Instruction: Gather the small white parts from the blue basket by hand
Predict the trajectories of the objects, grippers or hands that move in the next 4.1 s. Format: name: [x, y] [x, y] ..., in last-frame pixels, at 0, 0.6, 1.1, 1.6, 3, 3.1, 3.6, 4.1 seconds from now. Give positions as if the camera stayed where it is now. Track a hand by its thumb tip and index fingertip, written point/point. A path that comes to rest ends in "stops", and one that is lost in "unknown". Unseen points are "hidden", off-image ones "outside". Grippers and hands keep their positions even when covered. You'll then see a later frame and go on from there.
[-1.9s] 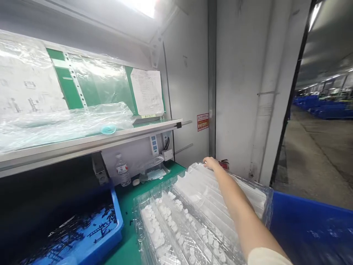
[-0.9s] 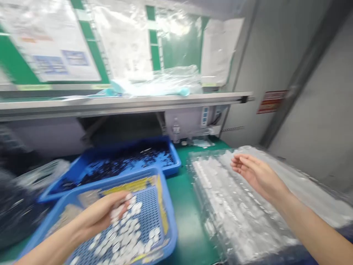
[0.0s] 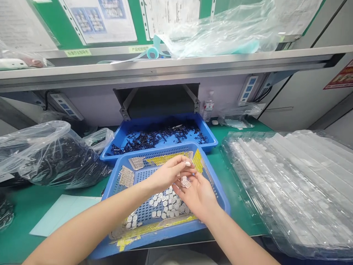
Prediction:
handful of small white parts: [185, 180] [197, 187] [195, 185] [185, 183] [196, 185] [196, 185] [193, 183] [196, 182]
left hand: [189, 163]/[192, 167] [155, 211]/[160, 189] [159, 196]/[158, 194] [171, 177]/[169, 178] [158, 184]/[161, 176] [157, 182]/[160, 178] [192, 175]/[192, 169] [167, 176]/[169, 176]
right hand: [191, 169]/[187, 168] [194, 175]/[195, 175] [191, 173]/[193, 173] [184, 175]/[183, 171] [193, 170]/[196, 175] [193, 170]/[195, 175] [193, 169]/[191, 166] [197, 170]/[195, 170]

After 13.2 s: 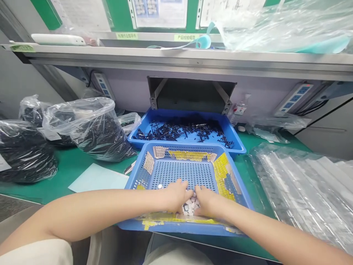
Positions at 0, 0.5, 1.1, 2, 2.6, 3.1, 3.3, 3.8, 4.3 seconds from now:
handful of small white parts: [190, 205] [194, 176] [196, 173] [196, 172] [193, 169] [190, 173] stops
left hand: [178, 211]/[189, 195] [191, 176]/[191, 175] [196, 171]/[193, 168] [203, 166]/[195, 171] [193, 152]/[196, 166] [199, 155]/[199, 174] [199, 157]/[196, 174] [199, 156]/[197, 178] [197, 154]/[201, 175]
right hand: [198, 214]/[194, 196] [195, 179]/[192, 176] [196, 176]/[190, 170] [196, 173]/[190, 168] [200, 162]/[202, 168] [192, 175]/[192, 166] [191, 176]/[190, 170] [192, 173]/[194, 179] [201, 164]/[205, 173]

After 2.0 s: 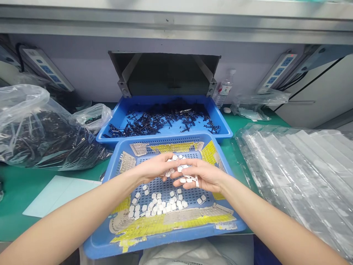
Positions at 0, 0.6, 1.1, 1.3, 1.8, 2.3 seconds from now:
handful of small white parts: [180, 169] [177, 166] [175, 170] [174, 172] stops
left hand: [187, 161]/[180, 168] [175, 146]/[181, 162] [182, 150]/[184, 170] [182, 151]/[181, 171] [182, 151]/[182, 176] [179, 148]/[187, 172]
right hand: [180, 171]/[173, 166] [185, 156]/[187, 164] [177, 172]/[177, 161] [176, 174]/[175, 167] [176, 171]/[178, 178] [185, 159]/[190, 170]

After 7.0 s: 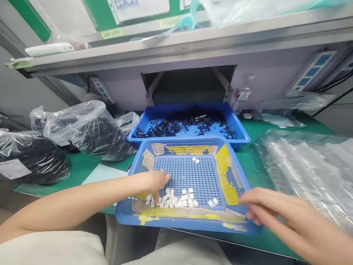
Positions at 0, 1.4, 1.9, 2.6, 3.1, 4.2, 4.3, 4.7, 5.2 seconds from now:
handful of small white parts: hidden [186, 169] [188, 168] [193, 169] [209, 173] [214, 164] [214, 165] [206, 169] [209, 166]
left hand: [155, 206]/[169, 179] [189, 168]/[185, 172] [189, 164]/[187, 167] [188, 155]/[193, 160] [207, 162]/[215, 158] [193, 174]/[197, 174] [194, 172]/[196, 170] [205, 157]/[203, 151] [183, 189]/[189, 190]
right hand: [234, 200]/[223, 199] [192, 170]/[189, 167] [194, 168]/[192, 164] [190, 163]/[189, 168] [204, 156]/[201, 161] [213, 153]/[209, 154] [212, 155]/[209, 155] [204, 153]/[200, 159] [203, 154]/[202, 157]

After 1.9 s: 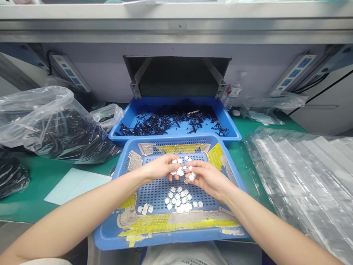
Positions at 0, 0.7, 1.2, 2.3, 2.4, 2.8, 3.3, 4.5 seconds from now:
handful of small white parts: [183, 170] [189, 172] [206, 175] [210, 165] [210, 166] [203, 171] [206, 168] [201, 171]
left hand: [184, 166]/[182, 169] [183, 157]/[188, 162] [206, 165]/[213, 160] [187, 174]/[191, 174] [188, 172]/[190, 170] [203, 159]/[199, 151] [176, 191]/[183, 192] [187, 169]/[187, 167]
right hand: [190, 170]/[188, 166] [185, 165]/[185, 171] [200, 156]/[198, 162] [209, 153]/[205, 154] [208, 154]/[205, 155] [200, 153]/[196, 160] [198, 154]/[199, 159] [195, 159]/[193, 162]

